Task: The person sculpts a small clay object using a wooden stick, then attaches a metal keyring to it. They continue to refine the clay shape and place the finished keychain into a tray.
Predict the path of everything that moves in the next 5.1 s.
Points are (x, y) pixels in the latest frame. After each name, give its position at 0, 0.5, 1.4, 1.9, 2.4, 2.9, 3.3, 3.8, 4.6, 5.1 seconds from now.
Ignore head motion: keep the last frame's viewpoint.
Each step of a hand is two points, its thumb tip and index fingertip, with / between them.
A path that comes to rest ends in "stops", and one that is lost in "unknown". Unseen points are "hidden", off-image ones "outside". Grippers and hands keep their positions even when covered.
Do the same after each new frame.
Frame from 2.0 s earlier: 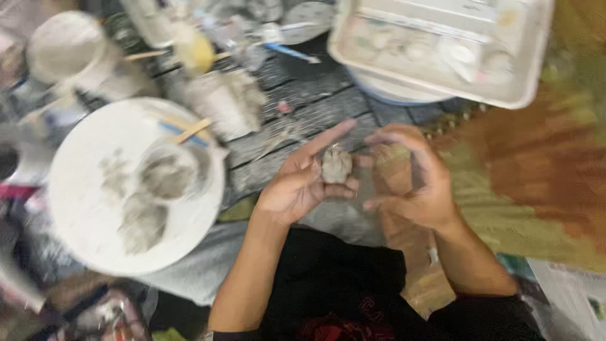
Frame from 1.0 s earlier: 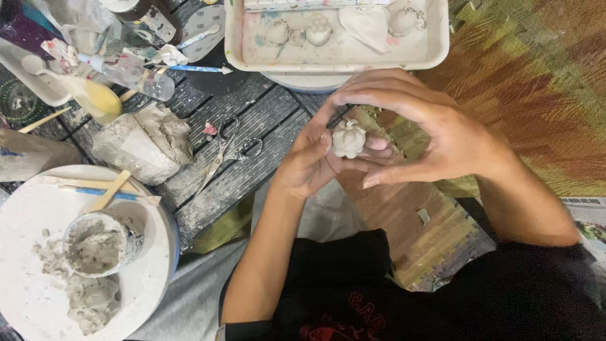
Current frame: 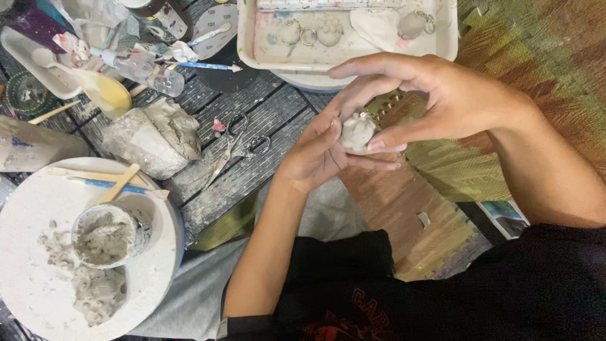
gray clay keychain with metal ring: (358, 133) (388, 48) (368, 35) stops
paw-shaped clay keychain: (329, 32) (329, 32) (329, 32) (329, 32) (329, 32) (322, 57) (237, 147) (240, 156) (266, 44) (258, 50)
left hand: (336, 118)/(367, 78) (322, 162)/(341, 132) (327, 216)/(330, 179) (319, 208)/(312, 202) (308, 219)/(305, 215) (295, 193)/(283, 166) (279, 168)/(265, 122) (264, 158)/(266, 135) (275, 146)/(275, 122) (282, 153)/(281, 129)
right hand: (376, 151)/(334, 73) (403, 54)/outside (376, 49)/(364, 9) (405, 25)/outside (355, 37)/outside (333, 59)/(338, 11) (273, 148)/(266, 104) (271, 167)/(254, 139) (289, 57)/(282, 24) (329, 52)/(308, 14)

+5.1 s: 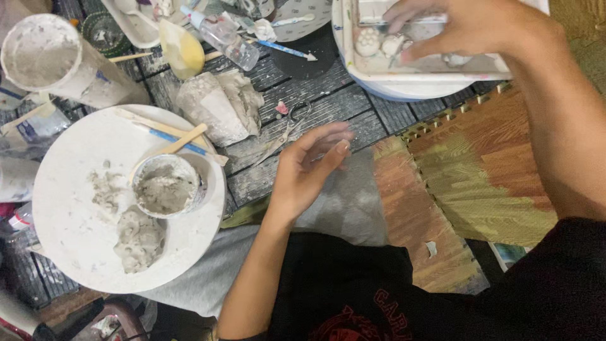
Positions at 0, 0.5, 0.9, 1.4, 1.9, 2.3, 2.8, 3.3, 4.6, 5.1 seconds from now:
smooth pale clay figure keychain: (394, 45) (421, 31) (420, 111) (403, 145) (400, 154) (397, 157) (391, 157) (391, 165) (388, 182) (395, 189)
left hand: (345, 147)/(346, 124) (342, 148)/(341, 121) (398, 154)/(388, 122) (392, 165)/(381, 146) (381, 175)/(372, 158) (378, 173)/(370, 166) (371, 174)/(364, 162) (372, 180)/(364, 174) (381, 201)/(379, 167) (384, 202)/(379, 174)
right hand: (404, 62)/(393, 22) (425, 50)/(420, 26) (434, 117)/(405, 81) (421, 153)/(387, 106) (426, 165)/(395, 112) (423, 165)/(393, 113) (415, 162)/(386, 112) (417, 171)/(386, 112) (413, 195)/(374, 125) (422, 190)/(377, 125)

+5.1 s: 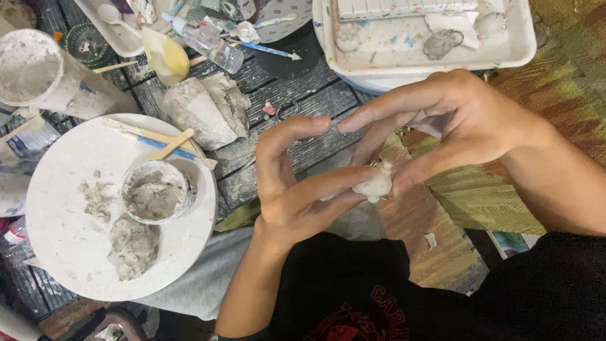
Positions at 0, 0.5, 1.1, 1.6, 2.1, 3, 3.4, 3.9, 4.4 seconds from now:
smooth pale clay figure keychain: (375, 182) (398, 184) (411, 25) (389, 44) (389, 44) hidden hidden hidden hidden
left hand: (371, 196)/(362, 169) (377, 189)/(378, 171) (333, 163)/(330, 149) (316, 170)/(314, 156) (304, 203)/(290, 203) (193, 279)/(168, 286) (135, 299)/(89, 334) (166, 257)/(90, 255) (179, 250)/(117, 239)
right hand: (407, 182)/(357, 120) (416, 193)/(379, 138) (429, 39)/(435, 22) (385, 50)/(365, 28) unknown

